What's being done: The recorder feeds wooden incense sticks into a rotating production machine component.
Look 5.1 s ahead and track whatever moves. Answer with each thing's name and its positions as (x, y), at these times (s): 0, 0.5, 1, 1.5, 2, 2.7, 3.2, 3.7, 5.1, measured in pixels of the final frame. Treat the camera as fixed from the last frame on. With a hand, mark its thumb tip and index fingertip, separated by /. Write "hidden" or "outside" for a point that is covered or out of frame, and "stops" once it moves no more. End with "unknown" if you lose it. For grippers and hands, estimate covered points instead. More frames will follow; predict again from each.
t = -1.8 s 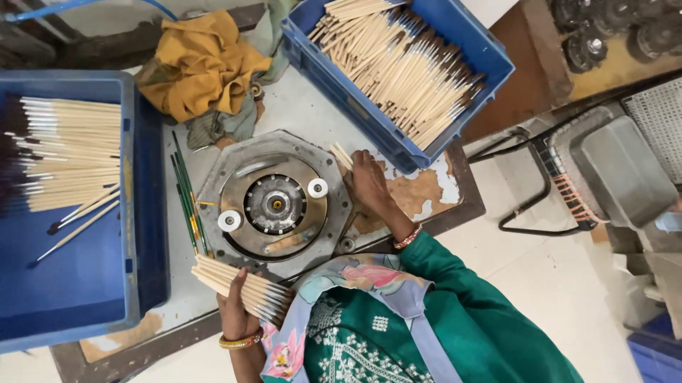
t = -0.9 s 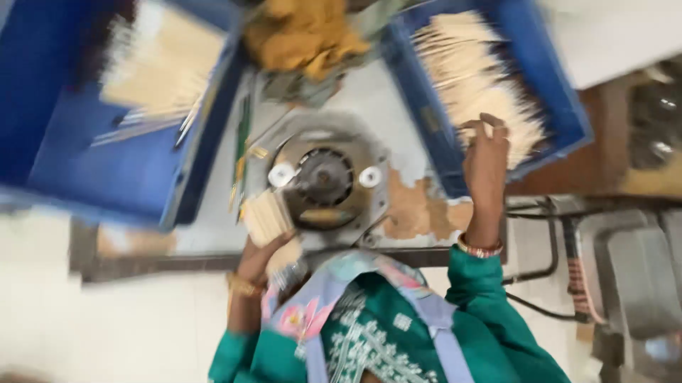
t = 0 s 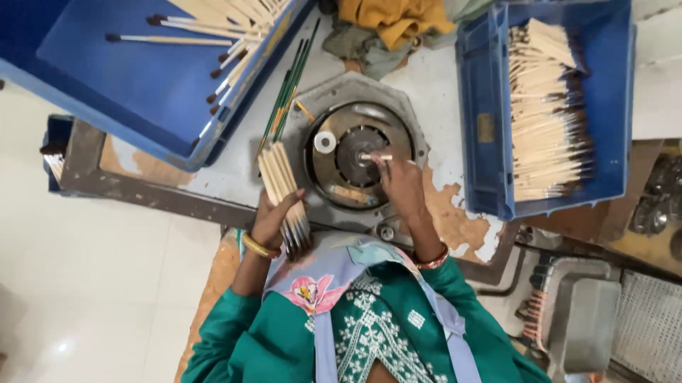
large bundle of wooden paintbrushes: (285, 198) (294, 210) (295, 208) (293, 210) (294, 203) (295, 208) (300, 208) (292, 207) (317, 203)
small bunch of wooden paintbrushes: (382, 157) (409, 147) (379, 162) (379, 161) (386, 164) (402, 161) (377, 168) (378, 163) (356, 199)
left hand: (302, 195)/(296, 190) (313, 220)/(309, 203) (309, 199)/(306, 191) (305, 206)/(303, 195) (311, 198)/(308, 190) (312, 211)/(307, 196) (310, 199)/(309, 190) (305, 202)/(303, 193) (330, 220)/(327, 204)
right hand: (376, 160)/(380, 156) (390, 162)/(383, 161) (385, 168)/(386, 159) (377, 165)/(378, 155) (401, 183)/(395, 171) (383, 167)/(381, 158) (389, 173)/(385, 155) (379, 171)/(380, 156) (361, 208)/(357, 196)

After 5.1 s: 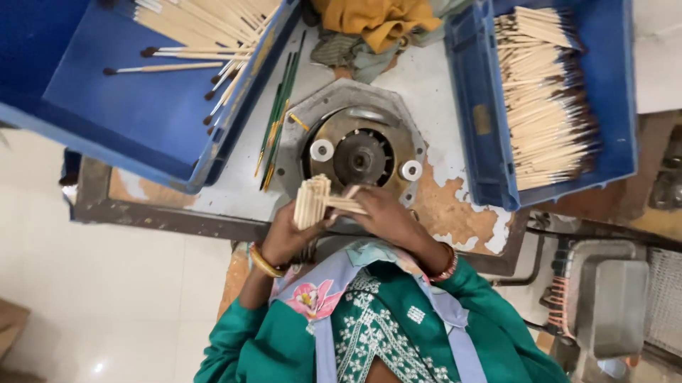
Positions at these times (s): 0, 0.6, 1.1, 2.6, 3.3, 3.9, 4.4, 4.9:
large bundle of wooden paintbrushes: (311, 211) (287, 214) (314, 211) (294, 208) (310, 213) (288, 210) (310, 218) (292, 214)
small bunch of wooden paintbrushes: (347, 203) (365, 165) (349, 203) (366, 165) (346, 202) (364, 165) (342, 210) (363, 167)
left hand: (325, 225)/(322, 210) (291, 204)/(292, 197) (324, 225)/(322, 206) (302, 206)/(298, 197) (323, 221)/(319, 206) (299, 204)/(290, 192) (324, 224)/(319, 206) (303, 204)/(299, 197)
right hand: (354, 211)/(349, 200) (368, 174)/(376, 153) (358, 212)/(351, 198) (373, 178)/(369, 157) (356, 210)/(352, 194) (370, 175)/(371, 157) (353, 208)/(351, 197) (372, 176)/(369, 157)

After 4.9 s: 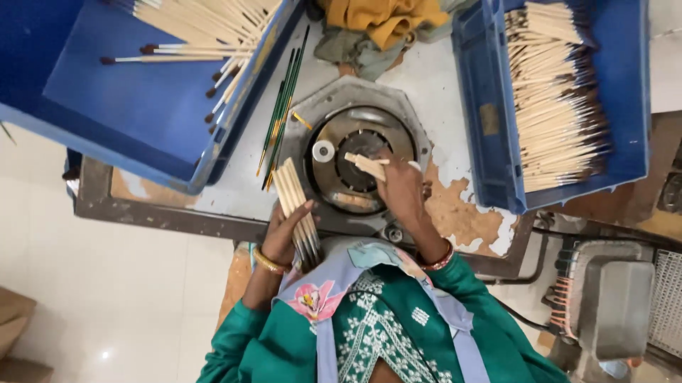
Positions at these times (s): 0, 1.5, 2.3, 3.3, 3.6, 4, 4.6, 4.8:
large bundle of wooden paintbrushes: (297, 213) (295, 215) (295, 214) (304, 208) (290, 211) (239, 156) (160, 35) outside
small bunch of wooden paintbrushes: (370, 166) (375, 165) (370, 164) (374, 165) (365, 167) (469, 146) (557, 154) hidden
left hand: (309, 203)/(305, 195) (309, 211)/(307, 203) (305, 202)/(305, 192) (314, 212)/(314, 194) (304, 201)/(304, 194) (267, 163)/(256, 140) (177, 16)/outside outside
right hand: (379, 175)/(377, 156) (374, 173)/(378, 162) (375, 177)/(380, 148) (381, 179)/(381, 148) (373, 172)/(377, 151) (484, 152)/(490, 128) (535, 153)/(553, 150) (545, 149)/(552, 154)

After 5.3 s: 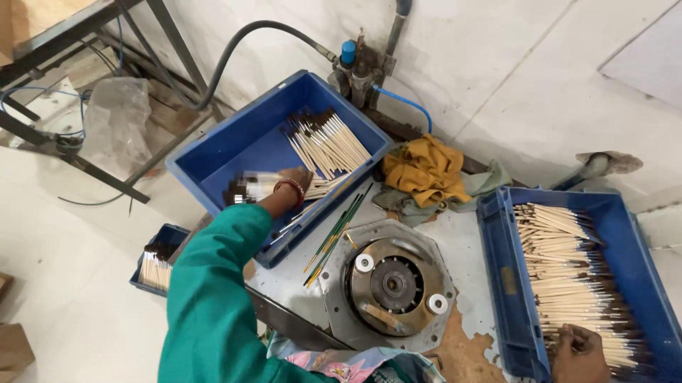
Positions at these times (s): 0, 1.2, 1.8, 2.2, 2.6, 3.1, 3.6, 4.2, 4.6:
large bundle of wooden paintbrushes: (272, 187) (273, 194) (313, 250) (343, 337) (336, 324) (315, 325) (322, 329) (337, 334) (320, 328)
small bunch of wooden paintbrushes: hidden hidden hidden hidden hidden (448, 302) (407, 294) (374, 324) (405, 293)
left hand: (303, 183)/(304, 173) (288, 187)/(273, 173) (314, 214)/(311, 202) (355, 310)/(358, 300) (350, 319)/(353, 292) (325, 286)/(325, 279) (333, 312)/(334, 298) (353, 342)/(355, 311) (331, 309)/(332, 295)
right hand: (564, 325)/(569, 333) (559, 331)/(565, 335) (457, 291)/(465, 283) (343, 284)/(341, 277) (357, 301)/(363, 289) (459, 295)/(461, 293) (400, 293)/(399, 290) (369, 332)/(373, 313) (407, 302)/(407, 288)

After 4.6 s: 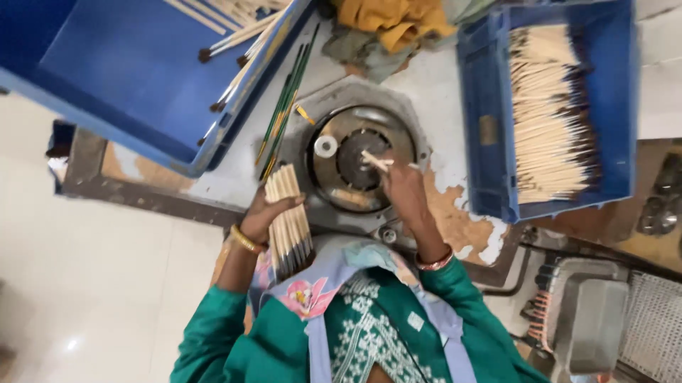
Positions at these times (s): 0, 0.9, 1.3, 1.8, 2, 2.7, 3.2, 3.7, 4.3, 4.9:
large bundle of wooden paintbrushes: (289, 220) (294, 214) (289, 220) (304, 221) (304, 220) (285, 216) (289, 215) (290, 210) (288, 215) (295, 215)
small bunch of wooden paintbrushes: (377, 162) (404, 167) (372, 164) (377, 176) (375, 170) (370, 162) (366, 161) (418, 177) (367, 165) (374, 163)
left hand: (296, 199)/(293, 181) (312, 205)/(309, 186) (298, 204)/(294, 184) (324, 219)/(318, 188) (325, 217)/(320, 187) (290, 186)/(288, 174) (298, 199)/(294, 182) (308, 199)/(301, 182) (297, 204)/(293, 189) (301, 187)/(303, 176)
right hand: (381, 171)/(380, 156) (393, 182)/(387, 171) (374, 173)/(378, 158) (369, 173)/(365, 160) (375, 179)/(367, 160) (383, 171)/(383, 158) (370, 170)/(373, 156) (393, 190)/(388, 183) (372, 175)/(376, 160) (387, 177)/(387, 167)

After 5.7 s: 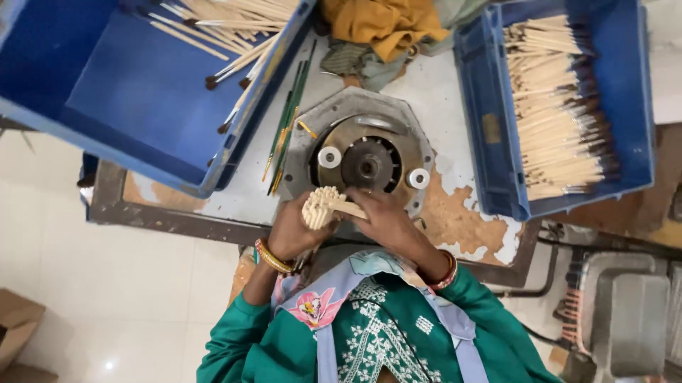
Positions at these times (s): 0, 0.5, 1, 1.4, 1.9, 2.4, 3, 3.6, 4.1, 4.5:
large bundle of wooden paintbrushes: (317, 217) (298, 232) (304, 226) (309, 224) (304, 224) (303, 219) (303, 224) (304, 223) (298, 223) (314, 213)
small bunch of wooden paintbrushes: (351, 207) (370, 177) (388, 188) (375, 173) (366, 169) (406, 178) (367, 170) (373, 172) (365, 170) (357, 205)
left hand: (333, 225)/(325, 198) (304, 212)/(302, 201) (321, 223)/(313, 199) (316, 201)/(314, 190) (309, 214)/(302, 195) (322, 212)/(315, 195) (310, 213)/(301, 195) (308, 203)/(305, 190) (305, 209)/(299, 196) (330, 217)/(327, 189)
right hand: (359, 210)/(357, 187) (379, 186)/(378, 170) (364, 194)/(363, 177) (391, 185)/(387, 163) (374, 181)/(379, 162) (388, 192)/(383, 180) (375, 183)/(377, 167) (386, 184)/(383, 164) (371, 179)/(374, 160) (364, 208)/(362, 194)

